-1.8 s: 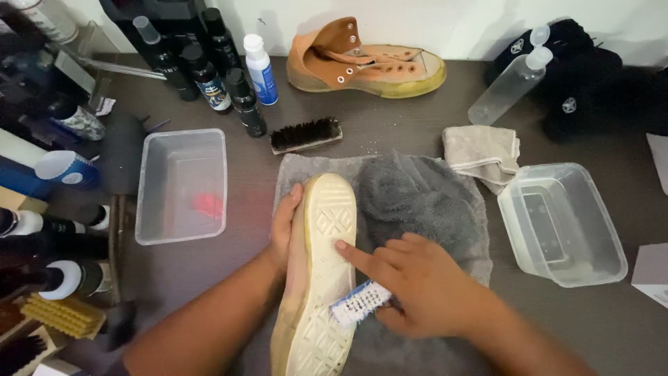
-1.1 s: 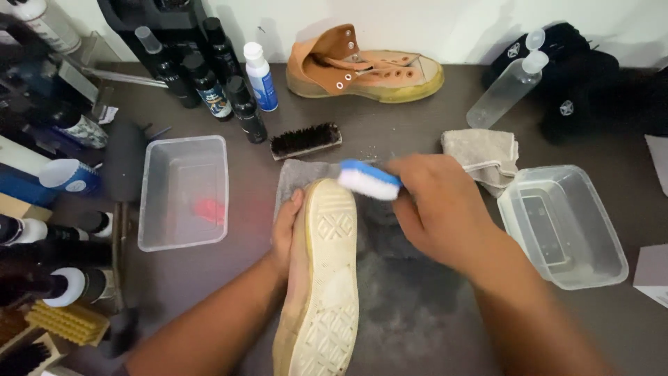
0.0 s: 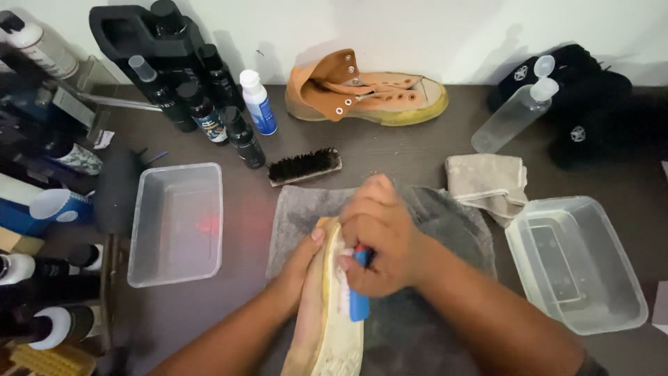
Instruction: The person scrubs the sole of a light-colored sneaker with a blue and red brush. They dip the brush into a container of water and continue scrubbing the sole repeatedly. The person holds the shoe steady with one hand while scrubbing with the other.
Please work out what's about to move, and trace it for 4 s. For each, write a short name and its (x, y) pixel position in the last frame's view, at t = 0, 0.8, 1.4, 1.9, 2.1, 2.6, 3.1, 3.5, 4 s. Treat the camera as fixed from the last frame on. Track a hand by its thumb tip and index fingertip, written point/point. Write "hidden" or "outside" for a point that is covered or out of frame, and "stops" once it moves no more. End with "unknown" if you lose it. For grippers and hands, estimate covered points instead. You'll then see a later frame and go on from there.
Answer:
blue and red scrub brush: (359, 284) (369, 229) (366, 225) (339, 301) (346, 259) (357, 249) (336, 294) (342, 282) (343, 256)
left hand: (326, 224)/(344, 247) (328, 222)/(350, 243) (329, 223)/(347, 245) (322, 227)/(335, 244) (322, 231)/(346, 236) (319, 231)/(348, 238) (316, 230)/(340, 229) (315, 230)/(337, 232) (315, 230)/(327, 237)
right hand: (336, 262)/(353, 249) (360, 190)/(380, 203) (355, 181)/(375, 194) (325, 249)/(347, 256) (337, 215)/(353, 224) (343, 200)/(359, 218) (318, 250)/(332, 259) (324, 238)/(347, 251) (342, 201)/(360, 225)

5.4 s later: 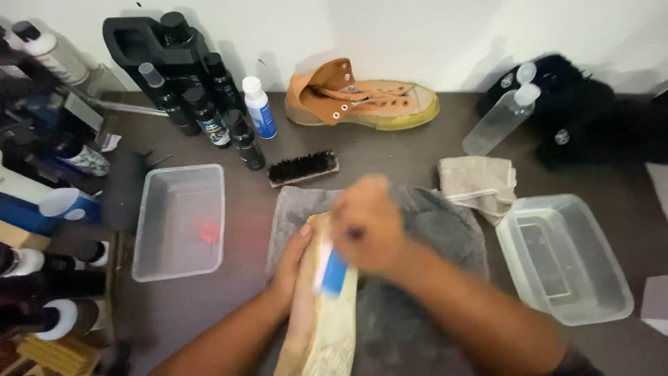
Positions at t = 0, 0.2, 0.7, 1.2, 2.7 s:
blue and red scrub brush: (336, 266) (330, 271) (351, 222) (329, 291) (561, 258)
right hand: (327, 223)/(346, 239) (327, 222)/(340, 242) (353, 181)/(366, 205) (314, 255)/(338, 261) (530, 297)/(531, 267)

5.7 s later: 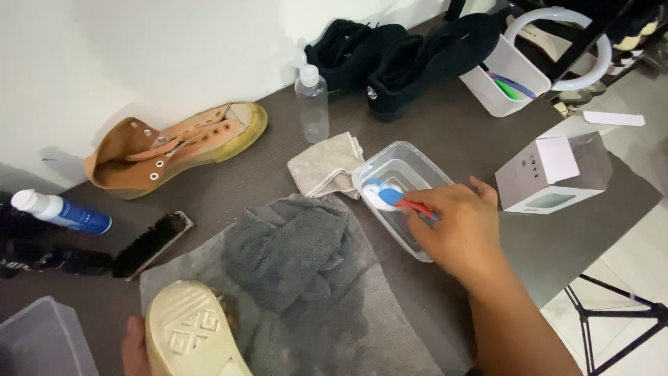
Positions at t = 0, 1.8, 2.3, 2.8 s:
blue and red scrub brush: (399, 200) (398, 202) (399, 199) (410, 184)
right hand: (409, 210)/(407, 199) (407, 212)/(407, 201) (412, 208)/(411, 199) (423, 206)/(424, 191)

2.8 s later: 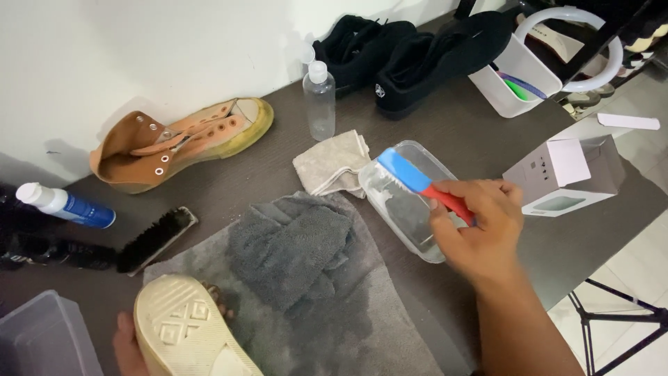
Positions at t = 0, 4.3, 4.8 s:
blue and red scrub brush: (420, 183) (452, 161) (451, 160)
right hand: (433, 205)/(435, 190) (467, 205)/(475, 166) (466, 203)/(474, 166)

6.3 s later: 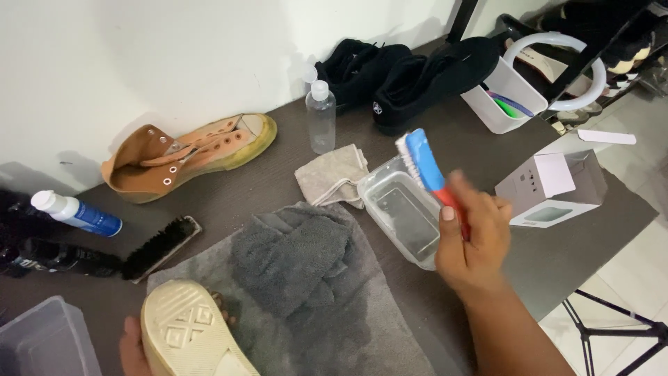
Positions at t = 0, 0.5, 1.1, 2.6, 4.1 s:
left hand: (133, 323)/(174, 308) (134, 325)/(160, 338) (131, 319)/(157, 331) (133, 323)/(161, 324) (134, 321)/(193, 296)
right hand: (451, 210)/(465, 177) (450, 214)/(449, 180) (454, 214)/(484, 178) (446, 209)/(457, 177) (448, 211)/(470, 178)

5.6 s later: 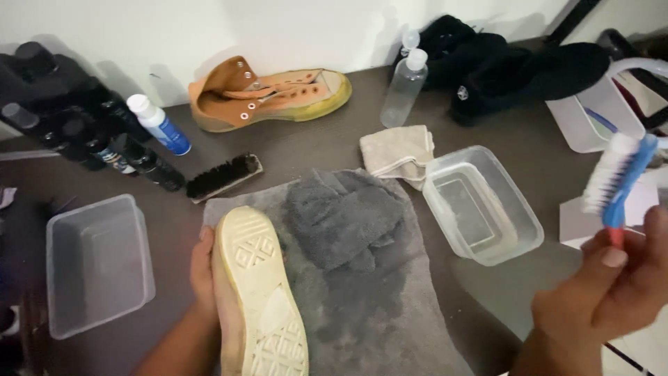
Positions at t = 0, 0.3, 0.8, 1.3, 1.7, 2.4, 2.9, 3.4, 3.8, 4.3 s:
tan sneaker with cream sole: (259, 303) (260, 302) (260, 306) (261, 305) (260, 305) (261, 305) (262, 306) (261, 313) (261, 317) (267, 312)
blue and red scrub brush: (620, 196) (557, 209) (519, 201) (510, 200) (508, 202) (502, 206) (507, 207) (455, 204) (315, 260) (264, 252)
left hand: (207, 232)/(238, 240) (209, 230)/(219, 251) (211, 231)/(246, 233) (211, 229)/(247, 234) (210, 228)/(252, 233) (211, 230)/(256, 229) (212, 229)/(256, 232) (213, 227)/(258, 227) (210, 232)/(256, 220) (221, 226)/(263, 221)
right hand: (613, 251)/(659, 223) (560, 248)/(565, 221) (541, 238)/(539, 214) (542, 236)/(540, 210) (540, 238)/(539, 211) (528, 240)/(524, 217) (524, 238)/(518, 218) (483, 232)/(484, 200) (312, 229)/(332, 237) (253, 214)/(277, 220)

